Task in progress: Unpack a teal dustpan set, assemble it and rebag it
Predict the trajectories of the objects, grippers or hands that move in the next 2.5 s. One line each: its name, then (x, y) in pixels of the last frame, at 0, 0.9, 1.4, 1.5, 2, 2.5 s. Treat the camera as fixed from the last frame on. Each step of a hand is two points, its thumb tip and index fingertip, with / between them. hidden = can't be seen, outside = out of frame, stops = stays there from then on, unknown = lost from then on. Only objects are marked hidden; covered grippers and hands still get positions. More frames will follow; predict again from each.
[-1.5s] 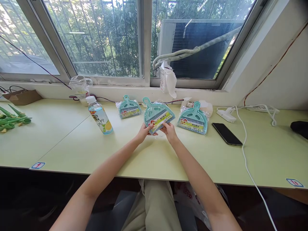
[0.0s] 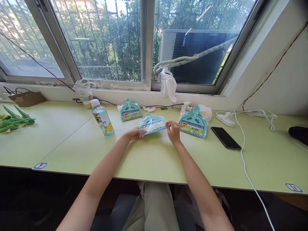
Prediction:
bagged teal dustpan and brush set: (153, 124) (154, 122) (157, 120) stops
left hand: (147, 131)/(146, 130) (147, 135)/(147, 130) (148, 124)/(149, 121) (151, 128)/(148, 119) (147, 124)/(145, 123) unknown
right hand: (167, 124)/(165, 125) (166, 124)/(169, 116) stops

